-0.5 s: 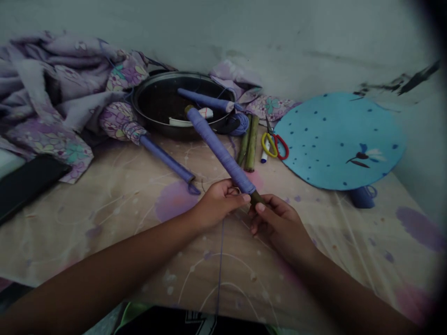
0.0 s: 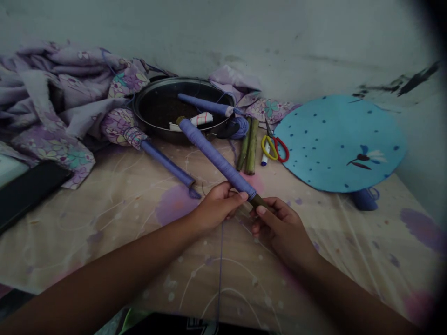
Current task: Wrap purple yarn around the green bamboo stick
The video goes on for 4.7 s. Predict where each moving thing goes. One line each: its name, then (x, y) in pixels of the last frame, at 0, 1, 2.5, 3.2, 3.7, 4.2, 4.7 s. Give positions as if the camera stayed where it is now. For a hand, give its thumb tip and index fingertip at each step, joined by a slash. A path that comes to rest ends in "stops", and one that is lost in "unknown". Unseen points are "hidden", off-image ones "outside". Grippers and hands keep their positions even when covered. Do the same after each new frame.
green bamboo stick wrapped in purple yarn: (220, 163) (220, 163) (215, 168) (211, 167) (220, 160) (224, 160) (228, 159)
left hand: (251, 194)/(247, 196) (251, 196)/(250, 202) (253, 197)/(247, 204) (255, 203)/(251, 202) (253, 198)/(248, 199) (254, 196)/(250, 195) (255, 200)/(251, 200)
right hand: (257, 207)/(259, 205) (258, 207)/(258, 205) (262, 207)/(259, 214) (264, 205)/(260, 200) (264, 204)/(258, 213) (272, 197)/(253, 214) (264, 205)/(258, 214)

